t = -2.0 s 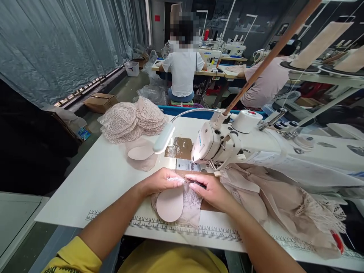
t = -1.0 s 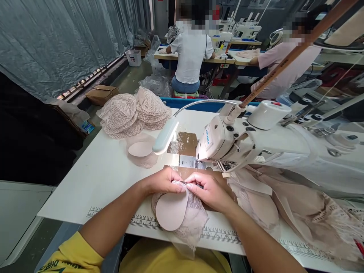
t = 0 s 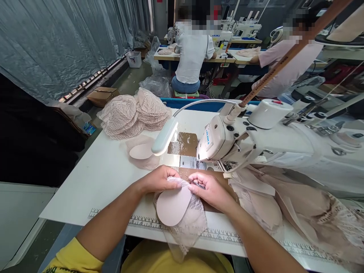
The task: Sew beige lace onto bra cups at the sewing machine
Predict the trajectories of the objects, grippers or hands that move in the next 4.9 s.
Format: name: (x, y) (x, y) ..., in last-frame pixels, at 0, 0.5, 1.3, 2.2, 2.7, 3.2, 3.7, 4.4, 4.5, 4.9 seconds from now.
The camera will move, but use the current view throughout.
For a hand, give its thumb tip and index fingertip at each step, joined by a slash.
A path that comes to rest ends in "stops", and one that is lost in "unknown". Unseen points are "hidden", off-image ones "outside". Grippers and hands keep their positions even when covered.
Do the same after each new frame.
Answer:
beige lace bra cup: (179, 210) (179, 213) (180, 215) (183, 219) (181, 219) (182, 221) (177, 220) (208, 225) (207, 225) (207, 221)
beige lace bra cup: (142, 153) (142, 153) (142, 153) (142, 153) (142, 153) (142, 153) (156, 165) (158, 203) (158, 202) (158, 209)
black thread snips: (197, 184) (193, 185) (191, 184) (195, 190) (199, 191) (195, 191) (179, 211) (189, 176) stops
left hand: (182, 187)/(179, 186) (185, 189)/(177, 192) (187, 191)/(174, 191) (177, 197)/(176, 196) (185, 190)/(186, 192) (188, 192)/(183, 199) (161, 160)/(160, 148) (169, 174)/(169, 174) (171, 178)/(174, 167) (182, 184)/(178, 185)
right hand: (189, 185)/(188, 183) (187, 187)/(184, 185) (186, 183)/(184, 187) (187, 194)/(183, 194) (193, 194)/(188, 189) (187, 191)/(184, 192) (189, 209)/(181, 212) (182, 176)/(183, 181) (182, 177)/(185, 184) (188, 177)/(184, 173)

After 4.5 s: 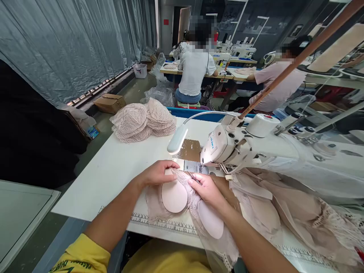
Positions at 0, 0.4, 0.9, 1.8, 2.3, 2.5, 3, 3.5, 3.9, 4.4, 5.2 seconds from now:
beige lace bra cup: (212, 223) (211, 222) (211, 223) (213, 229) (212, 231) (212, 231) (213, 230) (213, 229) (212, 228) (201, 215) (153, 115)
beige lace bra cup: (171, 196) (171, 203) (173, 204) (164, 196) (170, 201) (172, 200) (173, 199) (173, 201) (171, 204) (157, 217) (127, 121)
black thread snips: (194, 178) (197, 178) (194, 183) (192, 179) (193, 182) (197, 179) (195, 183) (192, 183) (195, 180) (221, 202) (213, 193)
left hand: (178, 179)/(180, 170) (188, 185)/(184, 187) (189, 187)/(184, 189) (171, 179)/(170, 179) (185, 188)/(186, 182) (186, 184)/(184, 185) (187, 182)/(186, 185) (190, 186)/(179, 188) (184, 183)/(182, 185) (152, 202)/(150, 203) (139, 125)/(138, 112)
right hand: (188, 179)/(190, 185) (193, 179)/(189, 176) (189, 184)/(187, 184) (190, 181)/(186, 188) (186, 183)/(184, 185) (190, 178)/(187, 172) (189, 184)/(186, 179) (189, 184)/(188, 184) (196, 183)/(194, 181) (209, 199)/(211, 206) (157, 118)/(155, 114)

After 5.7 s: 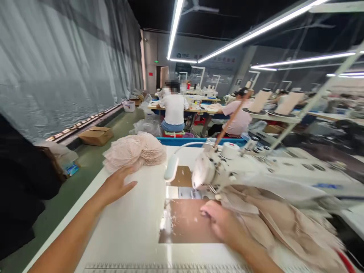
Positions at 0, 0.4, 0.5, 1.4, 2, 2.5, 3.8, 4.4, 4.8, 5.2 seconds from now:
black thread snips: (206, 215) (281, 226) (293, 230) (301, 236) (247, 253) (189, 257) (234, 235) stops
beige lace bra cup with mesh: hidden (258, 229) (270, 235) outside outside (168, 272) (202, 258) outside (200, 250) (193, 245)
beige lace bra cup with mesh: hidden hidden hidden outside outside outside (112, 237) (105, 217) stops
left hand: (136, 181)/(136, 170) (224, 257)/(223, 248) (243, 265)/(238, 253) outside (186, 253)/(180, 228) outside/(186, 261) (142, 257)/(141, 232) outside (159, 239)/(163, 223) (180, 252)/(180, 271)
right hand: (212, 216)/(204, 216) (264, 220)/(265, 224) (273, 221)/(274, 227) (287, 229)/(270, 222) (248, 251)/(227, 243) (186, 260)/(183, 270) (206, 246)/(199, 233) outside (233, 264)/outside (214, 240)/(216, 244)

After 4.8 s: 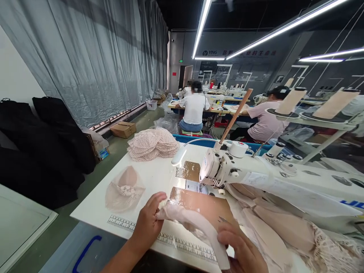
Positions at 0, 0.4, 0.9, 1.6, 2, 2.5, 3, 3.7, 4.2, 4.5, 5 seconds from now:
beige lace bra cup with mesh: (195, 224) (189, 223) (196, 251) (189, 236) (188, 225) (185, 230) (184, 235) (192, 237) (166, 179) (180, 193) (189, 208)
left hand: (163, 210)/(168, 200) (177, 220)/(176, 236) (184, 245)/(192, 231) (182, 215)/(186, 225) (191, 236)/(196, 221) (180, 237)/(183, 213) (187, 225)/(186, 227) (195, 225)/(191, 226) (171, 176)/(167, 183) (197, 201)/(196, 207) (200, 201)/(203, 200)
right hand: (221, 239)/(222, 243) (208, 221)/(209, 222) (195, 234)/(191, 233) (204, 219)/(203, 235) (196, 217)/(199, 232) (191, 227)/(192, 232) (190, 221)/(193, 230) (196, 218)/(200, 228) (218, 207)/(215, 209) (213, 202)/(206, 203) (208, 206)/(202, 203)

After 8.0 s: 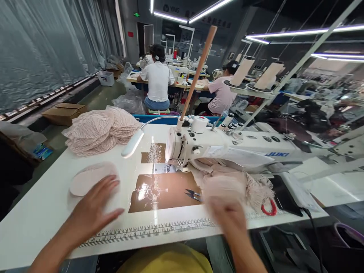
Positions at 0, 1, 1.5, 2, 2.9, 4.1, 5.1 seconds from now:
beige lace bra cup with mesh: (223, 193) (163, 229) (148, 230) (150, 225) (165, 208) (161, 221) hidden
left hand: (121, 209)/(122, 183) (146, 224)/(152, 216) (133, 203)/(138, 209) (131, 202)/(141, 204) (130, 223)/(130, 214) (159, 205)/(156, 213) unknown
right hand: (192, 208)/(195, 218) (165, 215)/(174, 212) (161, 215)/(159, 219) (165, 206)/(167, 215) (171, 200)/(173, 203) (166, 201)/(169, 207) (177, 180)/(171, 182)

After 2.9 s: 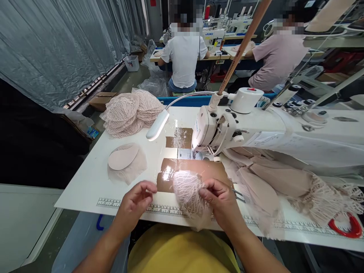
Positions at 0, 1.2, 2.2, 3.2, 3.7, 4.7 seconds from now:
beige lace bra cup with mesh: (191, 197) (186, 209) hidden (178, 156) (178, 156) (180, 187)
left hand: (156, 203)/(156, 195) (184, 193)/(181, 199) unknown
right hand: (198, 191)/(200, 193) (192, 190)/(195, 197) (205, 170)/(198, 171) (204, 170)/(193, 161) (205, 170)/(194, 162) (200, 173)/(192, 174)

